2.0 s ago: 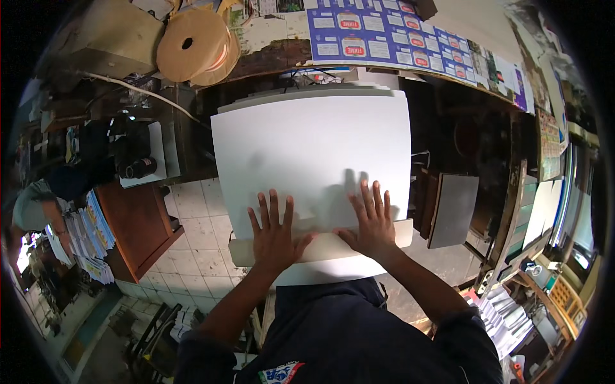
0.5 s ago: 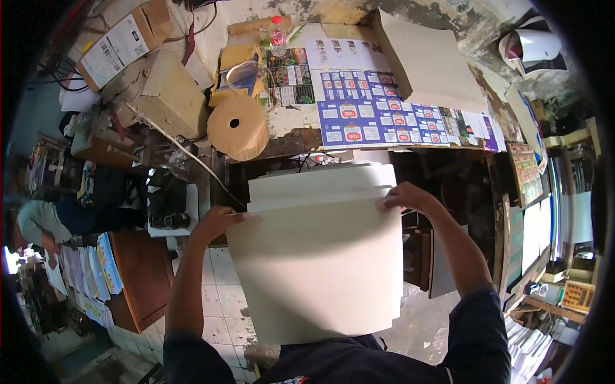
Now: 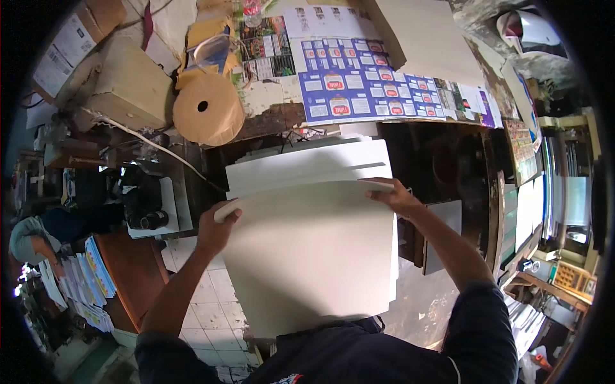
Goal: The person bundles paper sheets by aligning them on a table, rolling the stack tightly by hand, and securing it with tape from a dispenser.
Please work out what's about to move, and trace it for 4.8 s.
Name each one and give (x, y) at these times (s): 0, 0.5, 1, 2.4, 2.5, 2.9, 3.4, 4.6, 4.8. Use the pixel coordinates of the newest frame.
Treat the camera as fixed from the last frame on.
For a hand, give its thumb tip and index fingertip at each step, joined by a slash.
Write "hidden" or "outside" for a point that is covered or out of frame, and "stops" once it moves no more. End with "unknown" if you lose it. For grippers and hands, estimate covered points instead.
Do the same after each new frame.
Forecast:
batch of grey-backed white paperboard sheets: (309, 254) (304, 228) (306, 259) (319, 320) (323, 322) (315, 295) (322, 309) (398, 331) (462, 374)
left hand: (240, 211)/(237, 204) (250, 232)/(239, 205) (235, 226)/(219, 216) (310, 327)/(307, 328) (312, 329)/(308, 329) (311, 317)/(299, 314) (316, 332)/(301, 326) (242, 368)/(246, 340) outside
right hand: (366, 198)/(361, 183) (354, 229)/(356, 192) (367, 197)/(377, 188) (354, 314)/(370, 305) (345, 319)/(358, 310) (332, 313)/(342, 303) (337, 326)/(347, 317) (463, 310)/(443, 314) (495, 282)/(475, 274)

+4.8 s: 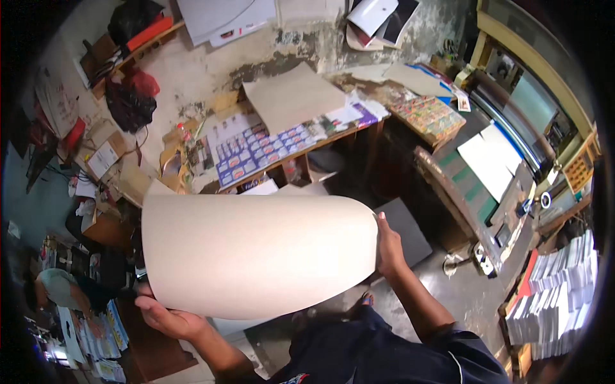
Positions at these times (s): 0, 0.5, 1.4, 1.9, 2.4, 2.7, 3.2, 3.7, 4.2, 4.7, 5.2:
batch of grey-backed white paperboard sheets: (264, 252) (380, 165) (287, 70) (288, 96) (294, 102) stops
batch of grey-backed white paperboard sheets: hidden (231, 265) (231, 265) (231, 265) (231, 265) (231, 265) (231, 265) (238, 255) (241, 246) stops
left hand: (142, 305)/(160, 289) (275, 229)/(288, 230) (254, 102)/(256, 112) (276, 133)/(259, 116) (290, 134)/(265, 117) (285, 236)/(262, 230) (265, 328)/(252, 317) (247, 303)/(241, 295) (234, 240)/(224, 252) (257, 294)/(246, 303) (250, 275)/(244, 291)
right hand: (383, 210)/(366, 221) (466, 161)/(451, 172) (341, 70)/(345, 79) (346, 111)/(347, 100) (352, 117)/(358, 108) (373, 219)/(373, 215) (322, 281)/(323, 282) (289, 284)/(288, 263) (242, 231)/(257, 231) (268, 286)/(280, 282) (260, 269)/(276, 270)

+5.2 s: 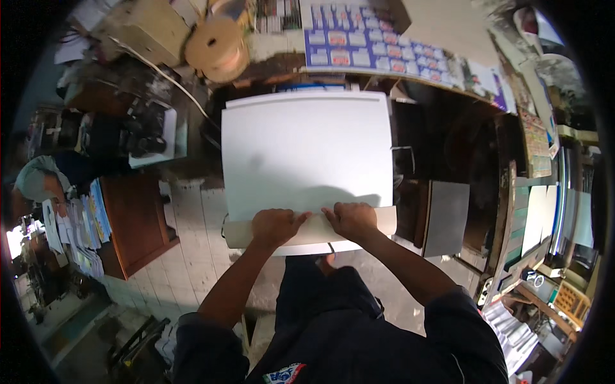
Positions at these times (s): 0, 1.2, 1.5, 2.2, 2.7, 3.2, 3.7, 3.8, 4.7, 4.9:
batch of grey-backed white paperboard sheets: (307, 168) (293, 193) (295, 185) (294, 177) (296, 185) (293, 181) (294, 175) (301, 173) (300, 178) (295, 177)
left hand: (309, 215)/(288, 225) (220, 118)/(224, 128) (229, 121)/(233, 122) (235, 133)/(233, 118) (240, 216)/(222, 194) (225, 260)/(222, 253) (285, 256)/(281, 247) (287, 255)/(285, 247) (286, 266)/(270, 252) (239, 248)/(220, 237)
right hand: (326, 212)/(343, 217) (371, 120)/(366, 122) (360, 119)/(356, 115) (356, 141)/(355, 110) (375, 197)/(387, 179) (370, 256)/(373, 244) (314, 266)/(326, 251) (309, 265)/(316, 251) (319, 262)/(333, 251) (374, 244)/(381, 241)

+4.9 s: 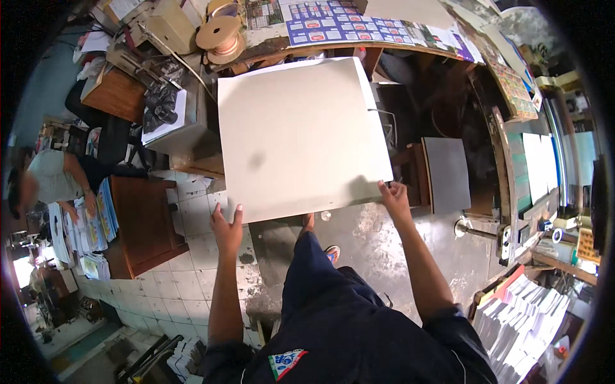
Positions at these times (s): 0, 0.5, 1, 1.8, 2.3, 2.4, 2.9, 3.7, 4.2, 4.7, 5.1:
batch of grey-backed white paperboard sheets: (300, 139) (290, 136) (491, 92) hidden outside outside outside outside outside (392, 5) outside
left hand: (251, 203)/(232, 196) (226, 199)/(228, 206) (222, 168)/(232, 99) outside outside outside (383, 20)/outside (372, 15)/(359, 15) (378, 34)/(382, 45) (344, 21)/(348, 31) unknown
right hand: (382, 188)/(389, 188) (380, 156)/(376, 169) (507, 123)/(485, 130) (565, 81)/(554, 70) outside (471, 0)/(468, 6) (452, 39)/(455, 32) (447, 26)/(449, 33) (444, 34)/(436, 42) (453, 51)/(446, 61) (426, 10)/(412, 24)

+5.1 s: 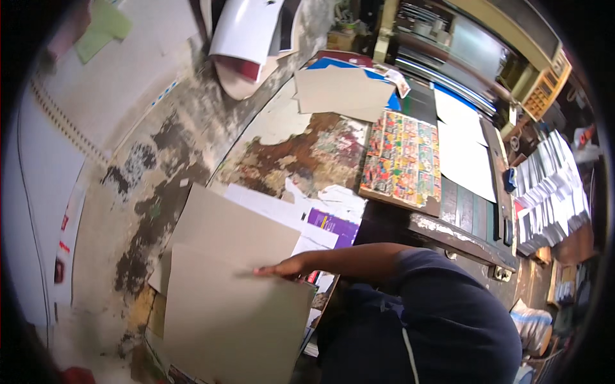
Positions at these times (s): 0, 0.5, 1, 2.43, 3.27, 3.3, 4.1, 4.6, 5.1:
batch of grey-backed white paperboard sheets: (235, 317) (278, 296) (368, 175) (371, 159) (371, 159) (371, 159) (371, 159) (371, 159) hidden
stack of grey paperboard sheets: (231, 228) (231, 228) (231, 228) (231, 228) (237, 314) (240, 316) (256, 322) (292, 250) (408, 133)
right hand: (257, 271)/(264, 287) (311, 274)/(319, 272) (420, 205)/(412, 212) (295, 222)/(296, 214) (316, 311)/(326, 306) (322, 318)/(333, 313) (274, 264)/(291, 260) (337, 217)/(346, 216) (467, 151)/(459, 168)

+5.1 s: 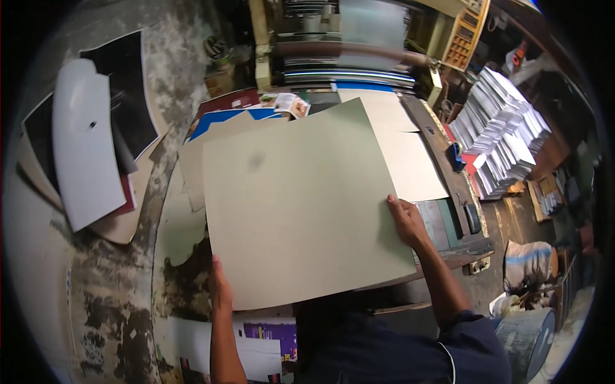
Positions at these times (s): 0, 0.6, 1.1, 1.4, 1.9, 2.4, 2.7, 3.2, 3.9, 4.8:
stack of grey paperboard sheets: (303, 211) (303, 218) (302, 213) (297, 232) (279, 216) hidden hidden hidden hidden (348, 330)
left hand: (214, 260)/(223, 255) (230, 220)/(225, 235) (235, 213)/(232, 228) (253, 283)/(259, 284) (287, 252)/(294, 250) outside outside outside outside outside
right hand: (388, 198)/(385, 217) (373, 162)/(376, 182) (351, 137)/(362, 145) (283, 140)/(278, 134) (263, 144)/(249, 136) (206, 258)/(206, 246) outside outside outside outside

